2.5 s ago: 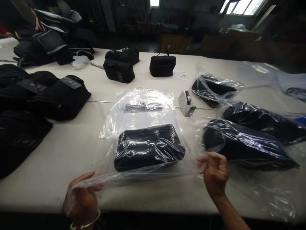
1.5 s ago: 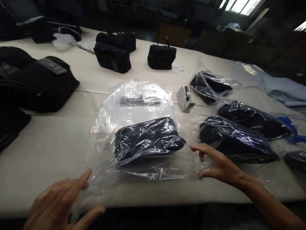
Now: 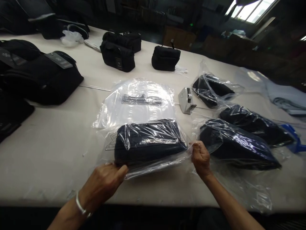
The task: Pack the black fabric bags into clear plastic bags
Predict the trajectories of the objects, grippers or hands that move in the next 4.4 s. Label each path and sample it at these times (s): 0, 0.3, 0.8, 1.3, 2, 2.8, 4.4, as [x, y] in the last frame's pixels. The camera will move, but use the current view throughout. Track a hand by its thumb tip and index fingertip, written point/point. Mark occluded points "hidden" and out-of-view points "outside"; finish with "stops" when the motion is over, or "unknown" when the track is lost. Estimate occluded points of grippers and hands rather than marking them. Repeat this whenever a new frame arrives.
clear plastic bag with black fabric bag inside: [148, 147] [149, 148] [149, 148] [149, 145] [147, 145] [141, 140] [143, 140]
left hand: [122, 170]/[125, 174] [123, 178]/[130, 180] [122, 177]/[128, 176] [112, 171]/[115, 168] [105, 145]/[102, 145] [147, 163]/[152, 146] [149, 159]/[154, 143]
right hand: [197, 142]/[192, 144] [197, 202]/[195, 159] [195, 163]/[188, 165] [201, 146]/[197, 147] [185, 140]/[186, 149] [187, 143]/[188, 150] [194, 107]/[192, 109]

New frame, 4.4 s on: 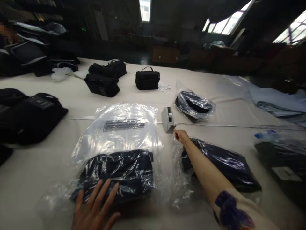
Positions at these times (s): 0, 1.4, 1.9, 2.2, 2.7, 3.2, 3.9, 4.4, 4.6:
clear plastic bag with black fabric bag inside: [117, 177] hidden hidden [114, 184] [108, 193] [103, 195] [90, 205] [95, 197] [98, 194]
right hand: [174, 129]/[173, 130] [173, 119]/[174, 122] [173, 119]/[174, 122] [174, 130]/[177, 131] [90, 192]/[86, 184] [79, 191]/[79, 182] [73, 199]/[70, 175] [85, 196]/[75, 174] [96, 182]/[72, 186]

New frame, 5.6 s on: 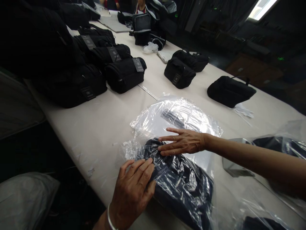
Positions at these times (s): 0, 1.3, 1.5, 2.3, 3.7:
clear plastic bag with black fabric bag inside: [175, 182] [181, 185] [182, 186] [186, 192] [181, 193]
right hand: [175, 151]/[161, 159] [238, 143]/[234, 139] [266, 162]/[264, 164] [245, 181]/[248, 183] [155, 143]/[154, 125]

